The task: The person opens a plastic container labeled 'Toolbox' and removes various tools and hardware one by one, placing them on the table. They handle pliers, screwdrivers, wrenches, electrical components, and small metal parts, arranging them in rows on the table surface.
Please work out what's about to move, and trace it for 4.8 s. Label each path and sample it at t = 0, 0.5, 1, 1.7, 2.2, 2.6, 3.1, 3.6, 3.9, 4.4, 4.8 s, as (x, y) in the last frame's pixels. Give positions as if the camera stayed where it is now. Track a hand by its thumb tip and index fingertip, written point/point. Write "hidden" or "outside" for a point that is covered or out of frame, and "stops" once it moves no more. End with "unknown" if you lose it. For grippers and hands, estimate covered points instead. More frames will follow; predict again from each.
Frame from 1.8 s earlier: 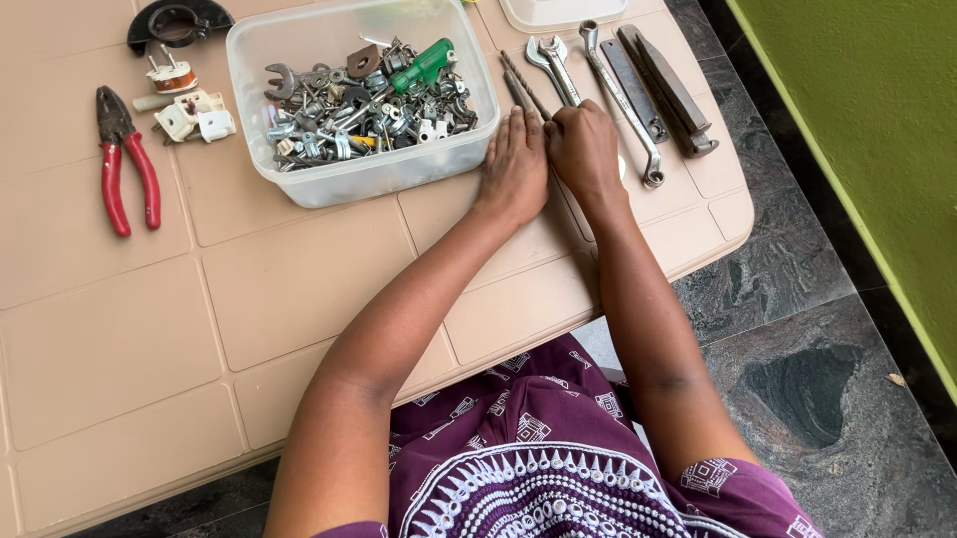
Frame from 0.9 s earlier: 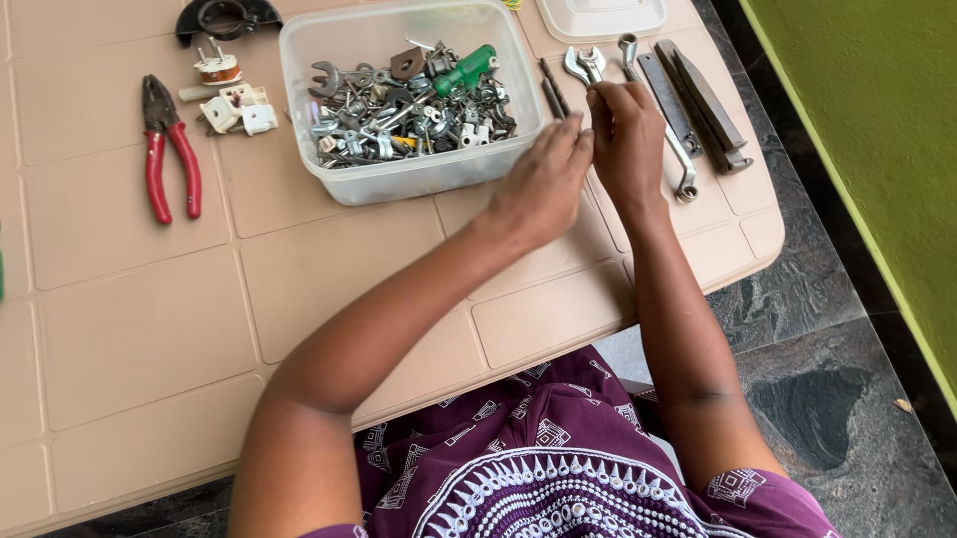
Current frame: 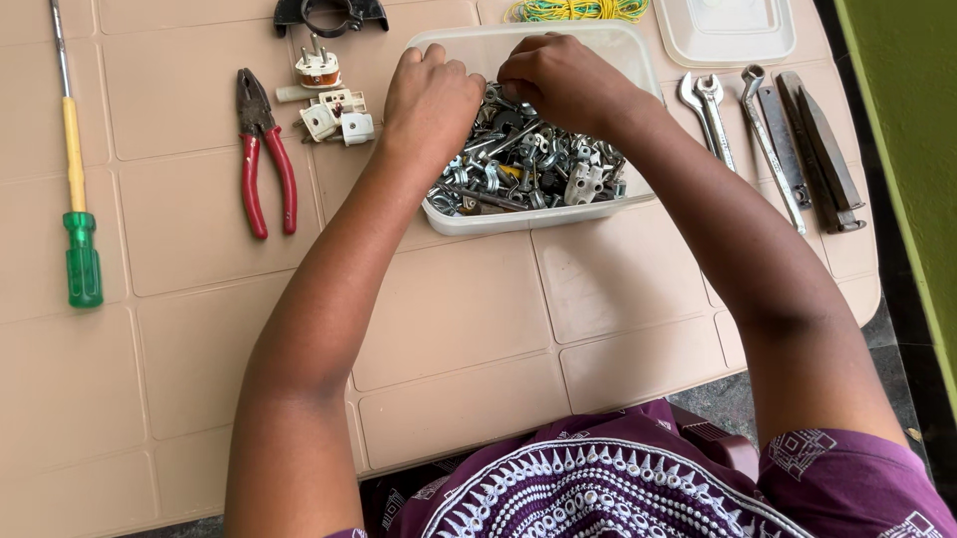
dark metal drill bit: (490, 197) hidden hidden (527, 140) (722, 74) (682, 105) (663, 107) (671, 124) stops
green-handled screwdriver with bare steel shaft: (560, 97) (560, 97) (560, 97) (560, 97) (560, 97) (560, 97) (560, 97) (560, 97) (560, 97) (552, 112) (549, 114)
left hand: (458, 97)/(461, 96) (474, 97)/(477, 95) (475, 84)/(470, 90) (484, 73)/(478, 81) (711, 74)/(718, 42) (666, 193)/(679, 146) (659, 190)/(666, 145) (691, 214)/(702, 178) (619, 156)/(624, 137) (497, 151)/(492, 140) (486, 157)/(475, 146)
right hand: (508, 88)/(502, 81) (516, 215)/(482, 196) (479, 213)/(486, 182) (520, 154)/(533, 150) (727, 110)/(732, 108) (697, 129)/(700, 140) (677, 123)/(678, 134) (729, 84)/(723, 84) (688, 71)/(683, 63) (583, 105)/(555, 91) (593, 101)/(562, 91)

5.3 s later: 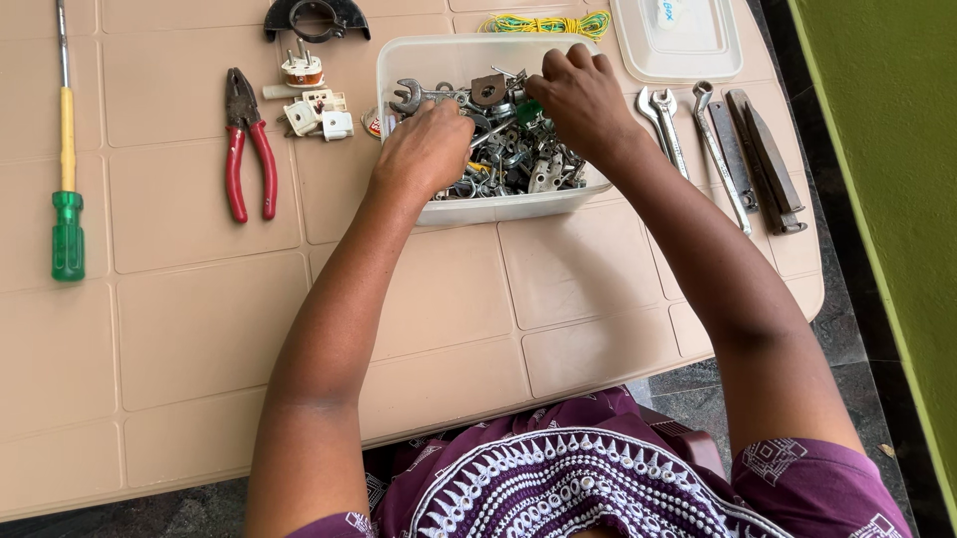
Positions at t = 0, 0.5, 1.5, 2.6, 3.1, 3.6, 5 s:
green-handled screwdriver with bare steel shaft: (523, 115) (615, 30) (172, 131) (142, 199) (129, 205) (120, 210) (120, 210)
left hand: (462, 148)/(457, 147) (490, 114)/(477, 115) (200, 133)/(201, 139) (71, 210)/(70, 209) (96, 219)/(96, 214) (21, 178)/(22, 167) (461, 156)/(473, 154)
right hand: (560, 95)/(540, 91) (717, 12)/outside (210, 163)/(207, 170) (148, 250)/(154, 197) (126, 256)/(134, 203) (166, 239)/(130, 182) (535, 178)/(525, 171)

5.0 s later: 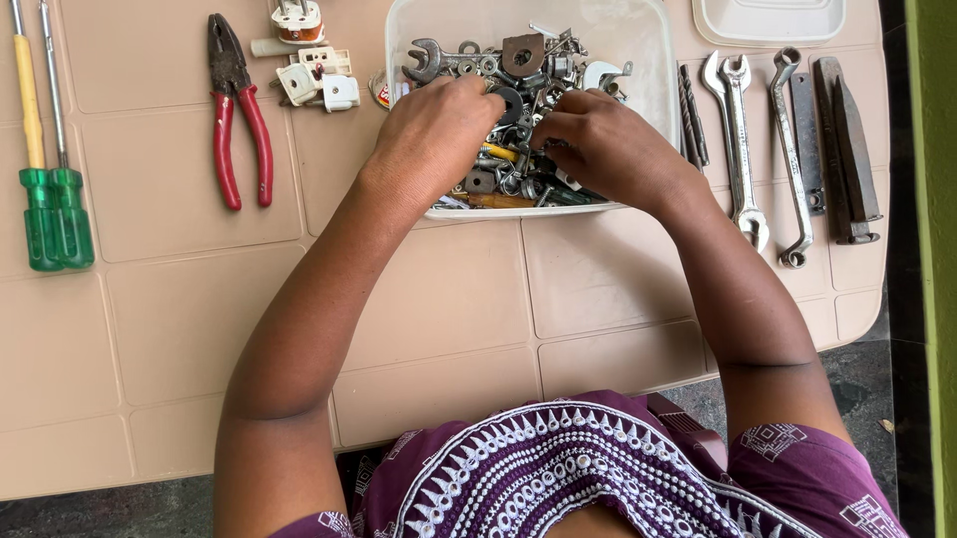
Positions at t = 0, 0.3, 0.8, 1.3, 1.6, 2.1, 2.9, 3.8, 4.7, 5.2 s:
black-handled screwdriver with yellow shaft: (507, 154) (507, 154) (505, 158) (534, 150) (533, 143) (568, 108) (436, 38) (128, 149) (109, 147) (90, 184)
left hand: (464, 121)/(479, 119) (456, 127)/(462, 127) (452, 135)/(454, 126) (516, 124)/(491, 112) (469, 54)/(466, 50) (451, 54)/(451, 38) (403, 82)/(431, 41) (108, 266)/(38, 224) (107, 255)/(70, 212) (128, 220)/(92, 190)
right hand: (550, 157)/(539, 147) (547, 145)/(544, 134) (543, 137)/(545, 127) (525, 167)/(536, 140) (536, 157)/(542, 139) (556, 120)/(570, 112) outside (136, 173)/(155, 141) (122, 175)/(133, 118) (368, 159)/(348, 91)

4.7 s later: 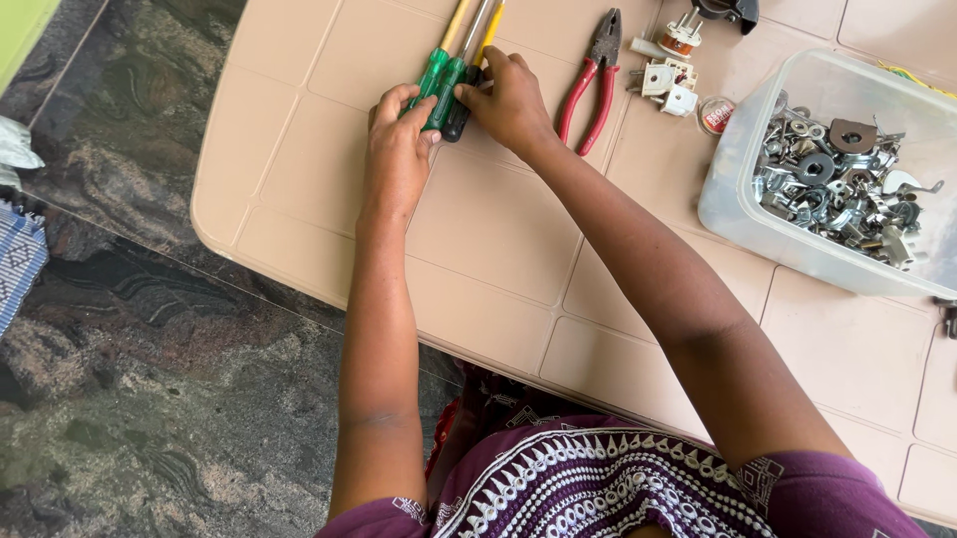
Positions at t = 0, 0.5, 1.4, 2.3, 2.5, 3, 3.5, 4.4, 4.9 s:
dark steel open-end wrench: hidden hidden hidden (811, 103) (848, 79) (880, 93) outside outside outside
left hand: (432, 135)/(433, 96) (485, 107)/(486, 76) (721, 109)/(729, 104) (740, 108)/(761, 106) (780, 66)/(804, 57) (841, 18)/(873, 2) outside (951, 266)/outside (934, 265)/outside
right hand: (460, 89)/(483, 55) (694, 114)/(715, 57) (815, 170)/(819, 150) (829, 167)/(831, 156) (836, 165)/(837, 157) (894, 121)/(919, 94) outside outside outside

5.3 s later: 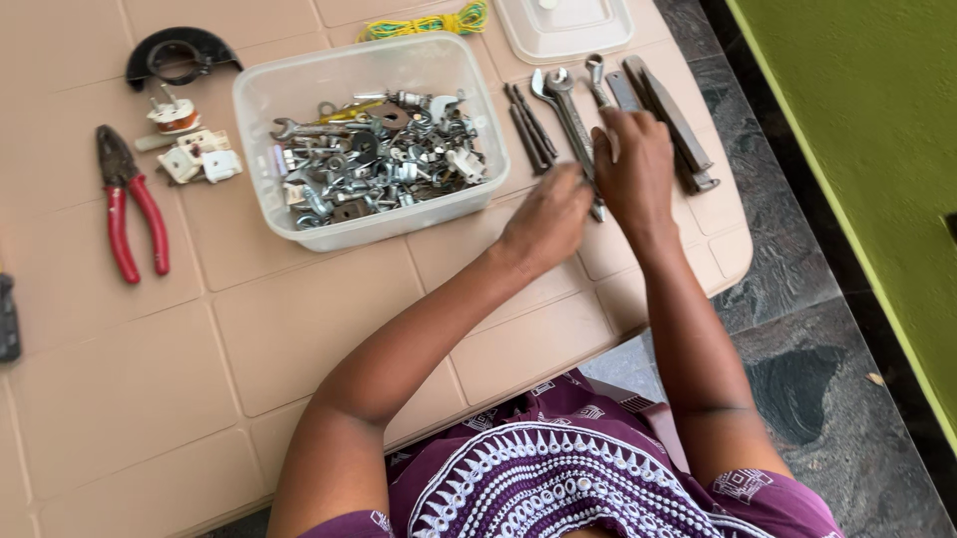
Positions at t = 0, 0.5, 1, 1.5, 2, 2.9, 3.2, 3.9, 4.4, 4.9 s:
brown metal plate with hole: (389, 115) (389, 115) (395, 106) (401, 99) (396, 101) (370, 98) (383, 113) hidden hidden (532, 200)
large dark round washer: (363, 145) (363, 145) (363, 145) (372, 172) (373, 91) (361, 94) (374, 109) hidden hidden (543, 201)
left hand: (578, 195)/(582, 189) (356, 182)/(341, 165) (355, 190)/(344, 172) (381, 180)/(376, 157) (368, 83)/(367, 79) (367, 81)/(364, 68) (383, 93)/(378, 75) (464, 32)/(448, 0) (550, 94)/(545, 83) (530, 247)/(534, 239)
right hand: (600, 129)/(605, 107) (413, 159)/(400, 138) (409, 142)/(397, 122) (414, 86)/(409, 77) (406, 78)/(397, 76) (395, 86)/(392, 74) (390, 102)/(386, 79) unknown

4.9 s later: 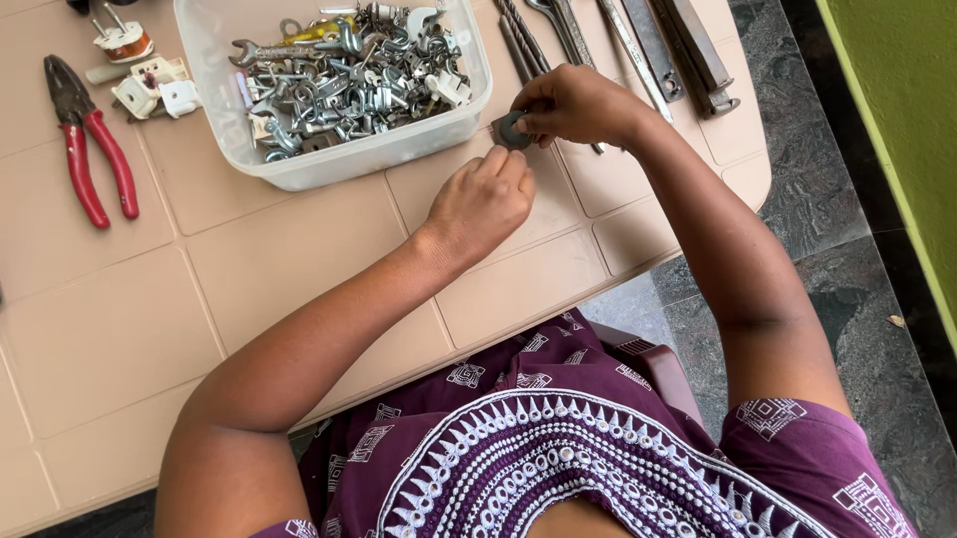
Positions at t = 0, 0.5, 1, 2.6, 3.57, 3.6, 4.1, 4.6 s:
brown metal plate with hole: (505, 131) (518, 130) (520, 128) (481, 157) (481, 157) (481, 157) (481, 157) hidden
large dark round washer: (516, 130) (525, 129) (525, 128) (491, 153) (491, 153) (491, 153) (491, 153) hidden
white ceramic connector block: (447, 88) (447, 88) (447, 88) hidden (187, 18) (184, 22) (200, 66) hidden
left hand: (505, 185)/(510, 175) (505, 179)/(510, 155) (509, 176)/(509, 153) (346, 162)/(343, 155) (131, 69)/(107, 43) (142, 75)/(114, 48) (201, 99)/(144, 58) (149, 62)/(118, 37)

